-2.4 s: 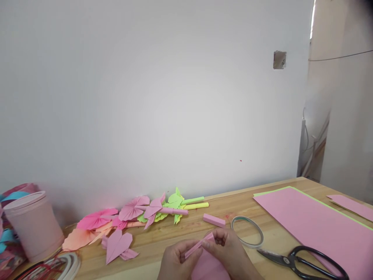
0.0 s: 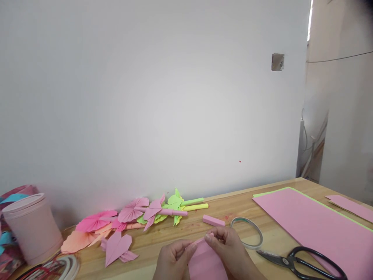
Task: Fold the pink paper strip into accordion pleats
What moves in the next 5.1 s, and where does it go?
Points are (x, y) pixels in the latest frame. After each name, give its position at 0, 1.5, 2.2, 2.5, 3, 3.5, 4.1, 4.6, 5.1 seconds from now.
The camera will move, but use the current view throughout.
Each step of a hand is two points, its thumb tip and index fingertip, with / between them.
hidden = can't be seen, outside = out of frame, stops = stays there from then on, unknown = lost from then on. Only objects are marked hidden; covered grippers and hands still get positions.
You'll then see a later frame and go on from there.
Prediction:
pink paper strip: (205, 261) (200, 260) (206, 265) (209, 269) (206, 268) (205, 266) (205, 264) stops
left hand: (196, 243)/(200, 250) (198, 243)/(200, 235) (207, 250)/(216, 255) (211, 255)/(218, 261) (204, 249)/(209, 252) (201, 247)/(204, 238) (201, 246)/(200, 239) (202, 245)/(202, 240) (198, 241)/(192, 232)
right hand: (206, 234)/(207, 242) (199, 253)/(195, 251) (201, 246)/(203, 251) (201, 250)/(203, 247) (202, 245)/(206, 251) (202, 244)/(203, 248) (203, 243)/(203, 245) stops

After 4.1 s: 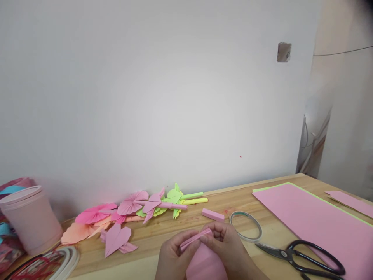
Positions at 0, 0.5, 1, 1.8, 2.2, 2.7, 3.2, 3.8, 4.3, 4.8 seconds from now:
pink paper strip: (203, 257) (203, 256) (203, 255) (202, 253) (201, 254) (201, 254) (202, 255) (203, 256) (208, 244) (201, 250)
left hand: (200, 239)/(199, 232) (201, 238)/(201, 234) (197, 234)/(191, 225) (199, 236)/(192, 224) (198, 236)/(193, 230) (198, 235)/(194, 231) (199, 236)/(195, 231) (198, 235)/(196, 231) (189, 228)/(192, 234) (196, 237)/(201, 229)
right hand: (202, 237)/(202, 238) (202, 236)/(203, 238) (202, 235)/(204, 238) (202, 233)/(203, 239) (202, 235)/(202, 241) (200, 235)/(200, 240) (201, 234)/(203, 241) (202, 231)/(203, 239) (211, 231)/(203, 227) (200, 247)/(199, 222)

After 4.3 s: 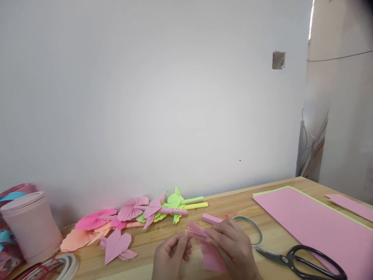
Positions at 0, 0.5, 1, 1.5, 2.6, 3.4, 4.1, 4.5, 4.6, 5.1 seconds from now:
pink paper strip: (209, 249) (201, 256) (205, 260) (203, 263) (203, 260) (203, 259) (203, 257) (204, 257) (206, 248) (201, 245)
left hand: (190, 233)/(193, 239) (197, 242)/(202, 234) (201, 244)/(208, 236) (205, 245)/(210, 238) (199, 245)/(198, 238) (198, 242)/(194, 236) (195, 239)/(197, 234) (185, 234)/(189, 226) (184, 233)/(185, 231) (198, 238)/(202, 250)
right hand: (211, 236)/(204, 232) (201, 253)/(199, 227) (203, 240)/(198, 245) (201, 244)/(204, 233) (203, 240)/(206, 240) (204, 238)/(203, 243) (204, 236)/(207, 240) (211, 229)/(208, 242) (214, 228)/(207, 229) (202, 251)/(200, 226)

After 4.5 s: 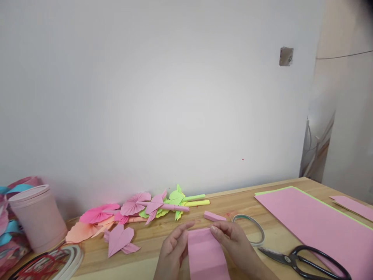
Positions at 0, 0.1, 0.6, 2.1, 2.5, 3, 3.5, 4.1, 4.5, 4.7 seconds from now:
pink paper strip: (206, 254) (208, 245) (204, 241) (207, 257) (206, 257) (206, 260) (204, 257) (207, 254) (205, 256) (205, 256)
left hand: (188, 231)/(191, 223) (186, 229)/(188, 227) (201, 235)/(205, 246) (202, 243)/(204, 230) (200, 241)/(201, 234) (205, 243)/(206, 238) (198, 237)/(192, 224) (194, 233)/(198, 225) (201, 237)/(200, 234) (200, 236)/(199, 233)
right hand: (213, 227)/(210, 239) (217, 226)/(209, 227) (204, 247)/(202, 223) (205, 234)/(206, 235) (204, 236)/(205, 234) (203, 243)/(207, 230) (203, 237)/(208, 231) (208, 230)/(211, 226) (203, 236)/(205, 229) (206, 232)/(208, 229)

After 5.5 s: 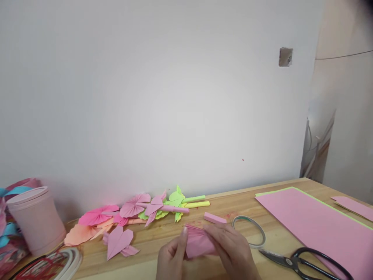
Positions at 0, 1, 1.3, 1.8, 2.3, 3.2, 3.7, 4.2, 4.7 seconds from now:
pink paper strip: (198, 243) (203, 255) (205, 256) (205, 263) (209, 265) (205, 260) (204, 262) stops
left hand: (188, 230)/(191, 246) (198, 238)/(198, 223) (202, 241)/(205, 227) (207, 246)/(213, 237) (209, 250)/(214, 260) (201, 246)/(198, 233) (204, 247)/(206, 238) (203, 245)/(203, 241) (203, 243)/(206, 238)
right hand: (214, 238)/(204, 228) (203, 248)/(201, 254) (204, 243)/(204, 258) (203, 248)/(201, 228) (203, 247)/(206, 234) (207, 237)/(210, 244) (202, 249)/(204, 236) (204, 244)/(206, 248) (206, 238)/(208, 251)

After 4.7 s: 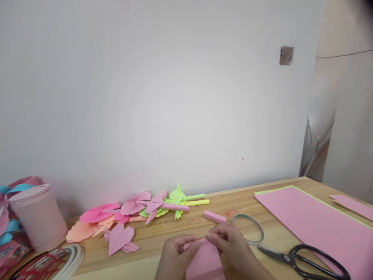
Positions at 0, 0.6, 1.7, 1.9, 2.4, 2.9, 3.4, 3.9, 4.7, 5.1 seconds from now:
pink paper strip: (204, 259) (204, 257) (203, 257) (213, 237) (200, 232) (205, 250) (205, 256) (209, 255) (207, 254) (205, 257)
left hand: (202, 240)/(206, 235) (199, 240)/(197, 232) (197, 238)/(200, 235) (187, 228)/(190, 228) (197, 233)/(204, 235) (202, 240)/(208, 227) (203, 239)/(213, 242) (202, 245)/(204, 233) (196, 238)/(200, 232) (200, 244)/(202, 236)
right hand: (205, 235)/(208, 247) (204, 235)/(208, 237) (204, 232)/(207, 248) (219, 219)/(212, 222) (203, 245)/(201, 226) (203, 236)/(201, 244) (202, 236)/(204, 223) (207, 228)/(206, 232) (208, 227)/(204, 235) (203, 241)/(205, 238)

